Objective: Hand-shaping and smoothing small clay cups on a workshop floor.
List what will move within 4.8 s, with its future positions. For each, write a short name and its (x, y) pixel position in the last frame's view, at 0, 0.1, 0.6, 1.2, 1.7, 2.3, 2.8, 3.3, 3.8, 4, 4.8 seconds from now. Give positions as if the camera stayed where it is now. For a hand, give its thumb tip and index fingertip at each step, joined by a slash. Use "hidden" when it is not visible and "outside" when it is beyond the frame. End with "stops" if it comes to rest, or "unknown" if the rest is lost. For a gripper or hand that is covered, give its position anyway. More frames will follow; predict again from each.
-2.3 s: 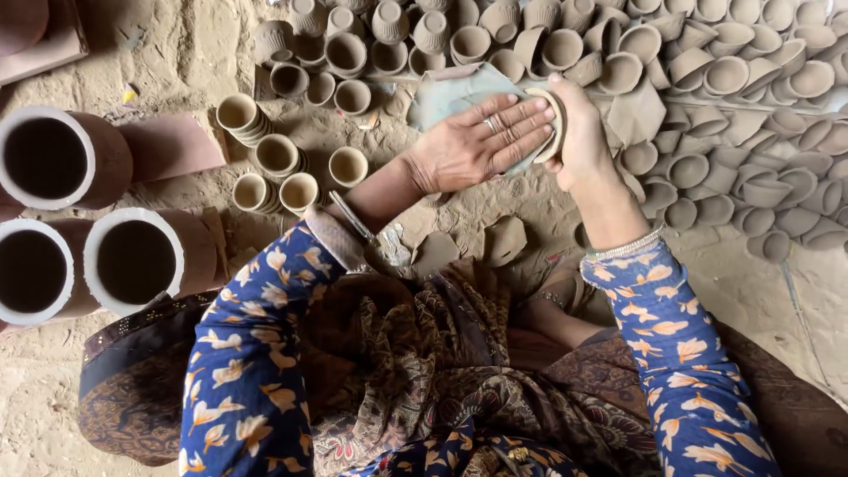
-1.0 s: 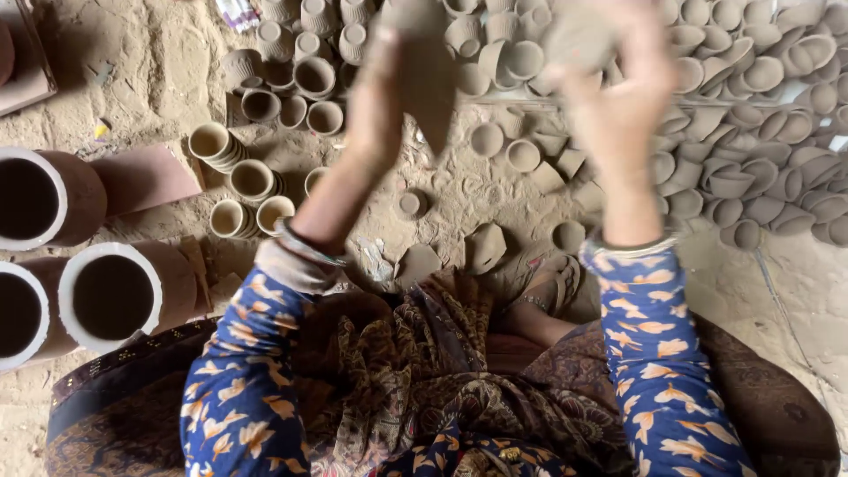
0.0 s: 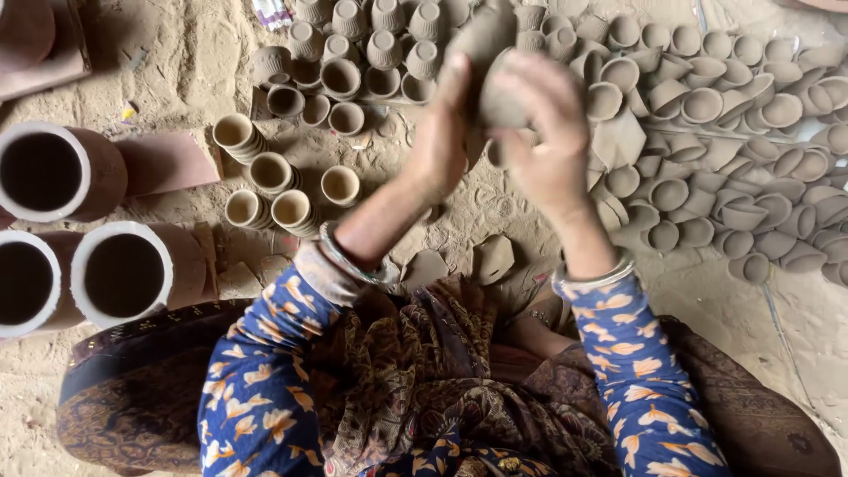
small ribbed clay bowl: (510, 95) (558, 57) (606, 53) (533, 74) (546, 64) (553, 105) (539, 95) (524, 85) (527, 98) (528, 103) (538, 78)
blue-backed sandpaper sheet: (480, 56) (453, 68) (479, 73) (491, 46) (459, 30) (481, 75) (483, 86) (458, 42) (487, 92) (479, 59) (483, 46)
left hand: (451, 53)/(476, 31) (418, 38)/(445, 27) (448, 51)/(475, 30) (471, 56)/(502, 46) (458, 44)/(482, 13) (539, 113)/(547, 49) (531, 117)/(537, 65) (479, 60)/(482, 7) (546, 135)/(554, 71) (517, 99)/(521, 42) (489, 72)/(489, 18)
right hand: (515, 102)/(521, 72) (563, 81)/(573, 31) (657, 48)/(598, 18) (545, 90)/(554, 58) (538, 103)/(549, 78) (540, 113)/(540, 111) (533, 122)/(528, 116) (526, 116)/(528, 102) (543, 107)/(535, 99) (528, 118)/(524, 108) (544, 112)/(544, 89)

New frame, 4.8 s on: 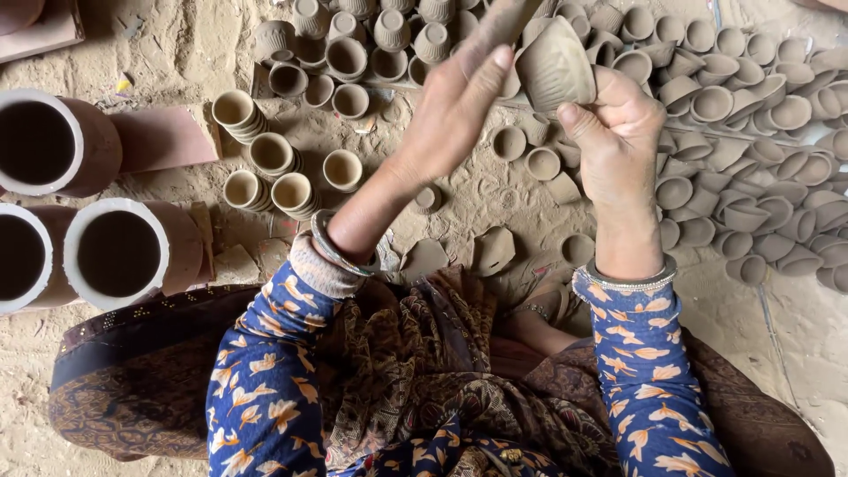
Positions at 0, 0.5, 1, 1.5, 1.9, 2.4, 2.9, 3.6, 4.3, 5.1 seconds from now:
small ribbed clay bowl: (556, 66) (570, 78) (572, 73) (520, 90) (530, 75) (565, 78) (545, 81) (515, 87) (565, 56) (553, 61)
blue-backed sandpaper sheet: (501, 29) (481, 96) (496, 84) (501, 41) (494, 55) (497, 60) (505, 63) (498, 46) (486, 51) (489, 72)
left hand: (507, 58)/(509, 0) (550, 114)/(547, 48) (545, 102)/(545, 40) (511, 46)/(517, 23) (487, 31)/(521, 13) (538, 91)/(540, 29) (547, 97)/(550, 44) (481, 34)/(514, 31) (464, 29)/(496, 20) (476, 23)/(528, 10)
right hand: (560, 103)/(562, 79) (557, 99)/(554, 77) (557, 96)/(557, 76) (533, 112)/(534, 92) (523, 109)/(529, 87) (543, 98)/(544, 98) (551, 109)/(540, 106) (508, 120)/(513, 89) (587, 81)/(573, 50) (550, 105)/(557, 64)

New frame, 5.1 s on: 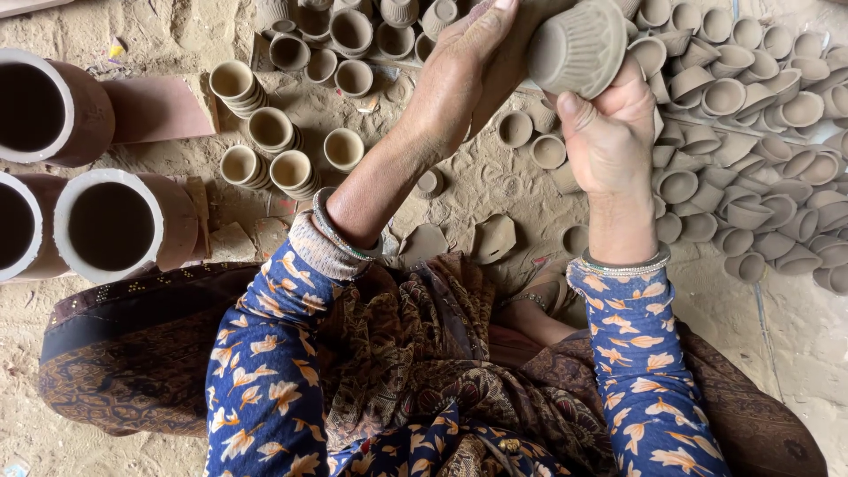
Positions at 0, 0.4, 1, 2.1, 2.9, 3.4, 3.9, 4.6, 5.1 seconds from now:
small ribbed clay bowl: (578, 48) (605, 55) (527, 71) (617, 67) (557, 106) (559, 119) (581, 101) (571, 121) (573, 101)
blue-backed sandpaper sheet: (510, 56) (509, 54) (492, 41) hidden (492, 138) (477, 105) (521, 135) (493, 114) (516, 126)
left hand: (502, 0)/outside (563, 74)/(574, 12) (518, 27)/outside (530, 52)/(560, 5) (570, 148)/(573, 112) (533, 159)/(566, 130) (590, 152)/(593, 121) (545, 166)/(583, 137) (575, 140)/(580, 100)
right hand: (570, 95)/(581, 52) (570, 83)/(571, 67) (539, 104)/(544, 119) (620, 107)/(641, 27) (606, 70)/(571, 82) (591, 64)/(557, 90) (622, 70)/(581, 92) (608, 70)/(579, 105) (624, 59)/(579, 85)

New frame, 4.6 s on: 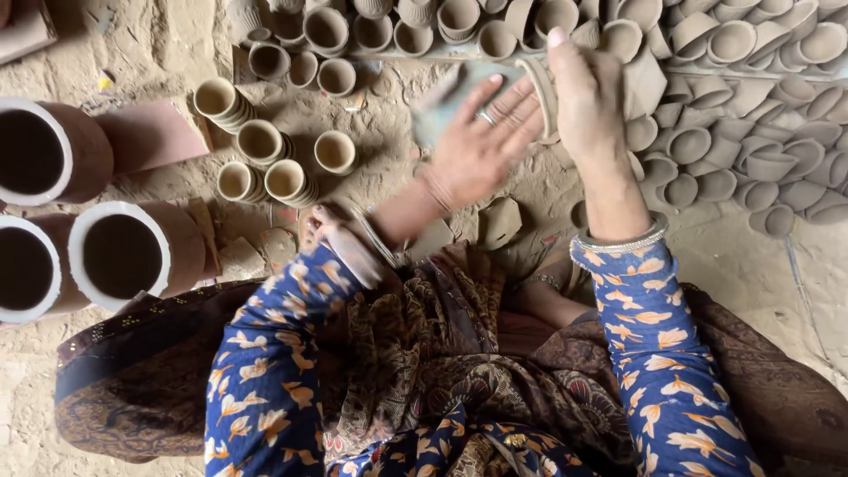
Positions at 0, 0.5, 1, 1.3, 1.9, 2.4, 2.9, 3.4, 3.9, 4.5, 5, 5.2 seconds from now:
small ribbed clay bowl: (541, 98) (539, 77) (543, 104) (568, 93) (630, 68) (615, 64) (599, 59) (607, 58) (591, 78) (576, 27) (558, 31) (537, 33)
blue-backed sandpaper sheet: (461, 103) (483, 113) (456, 94) (571, 131) (460, 45) (498, 62) (473, 20) (511, 28) (488, 69) (463, 46) (446, 30) (472, 39)
left hand: (524, 148)/(556, 113) (545, 118)/(546, 75) (516, 150)/(551, 111) (534, 87)/(565, 79) (451, 10)/outside (576, 119)/(601, 48) (477, 36)/outside (506, 59)/(517, 2) (554, 125)/(568, 59) (410, 14)/outside (429, 23)/outside (445, 22)/outside
right hand: (570, 39)/(548, 80) (584, 25)/(544, 59) (563, 45)/(542, 79) (663, 36)/(591, 47) (673, 11)/(593, 51) (552, 83)/(582, 48) (669, 15)/(582, 18) (670, 19)/(625, 9) (653, 26)/(608, 9) outside (614, 9)/outside (584, 28)/(557, 10)

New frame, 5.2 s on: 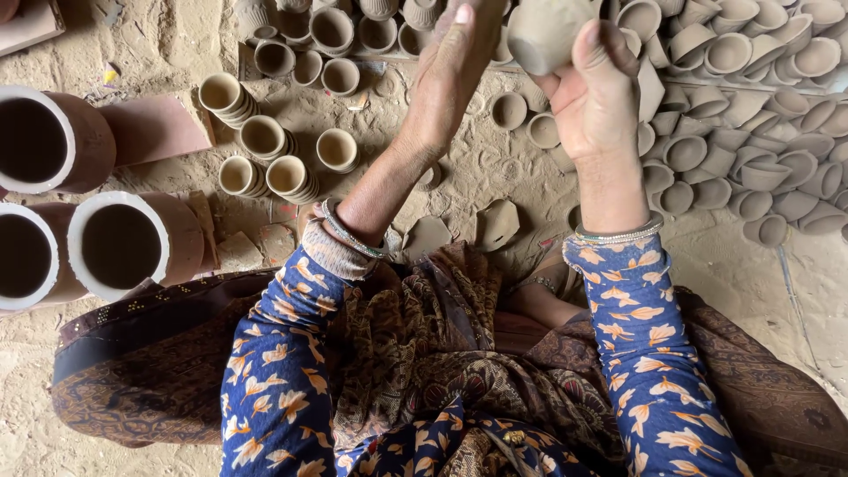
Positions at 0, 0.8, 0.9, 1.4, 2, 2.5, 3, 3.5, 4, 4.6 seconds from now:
small ribbed clay bowl: (550, 33) (548, 58) (547, 58) (546, 45) (545, 30) (532, 24) (507, 48) (484, 75) (499, 68) (517, 59)
blue-backed sandpaper sheet: (485, 37) (477, 43) (467, 56) (473, 75) (405, 48) (460, 56) (456, 26) (455, 54) (454, 81) hidden
left hand: (460, 18)/outside (540, 72)/(536, 5) (542, 73)/(535, 6) (542, 86)/(534, 26) outside (427, 6)/(455, 7) (484, 24)/outside (471, 16)/(481, 1) (508, 58)/outside (495, 45)/outside
right hand: (597, 30)/(571, 12) (541, 62)/(529, 55) (543, 67)/(531, 70) (542, 68)/(535, 76) (592, 33)/(568, 3) (559, 43)/(552, 7) (505, 77)/(494, 65) (489, 98)/(482, 100) (514, 81)/(502, 67) (513, 89)/(505, 75)

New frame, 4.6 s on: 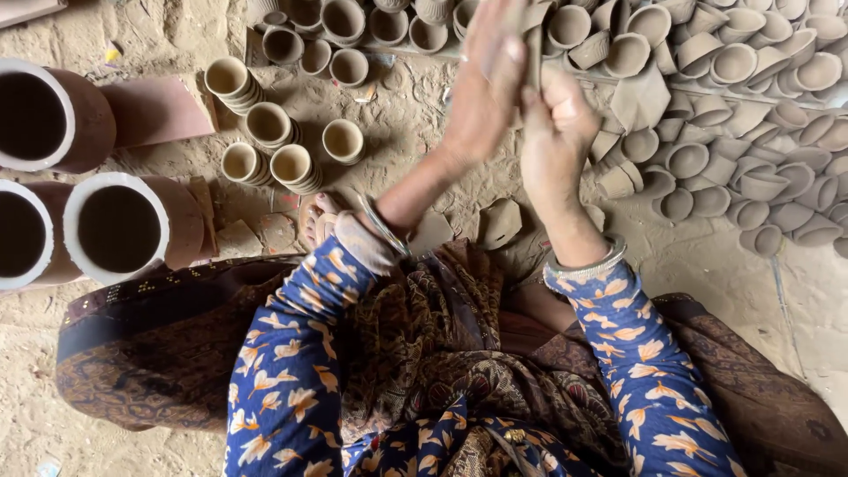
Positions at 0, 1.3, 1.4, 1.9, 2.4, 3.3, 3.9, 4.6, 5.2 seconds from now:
small ribbed clay bowl: (534, 60) (582, 30) (581, 26) (573, 29) (586, 40) (593, 36) (589, 61) (615, 78) (565, 52)
blue-backed sandpaper sheet: hidden (452, 47) (452, 47) (472, 55) (495, 63) (502, 71) (474, 58) (481, 59) hidden
left hand: (513, 43)/outside outside/(456, 10) outside/(451, 30) (499, 12)/outside (557, 75)/(554, 12) (564, 87)/(561, 26) (456, 1)/(483, 43) (463, 5)/(489, 45) (442, 18)/outside
right hand: (528, 90)/(520, 75) (627, 45)/(613, 22) (630, 38)/(614, 10) (609, 43)/(603, 17) (585, 58)/(580, 39) (591, 51)/(586, 28) (655, 36)/(612, 20) (688, 39)/(593, 56) (561, 49)/(594, 8)

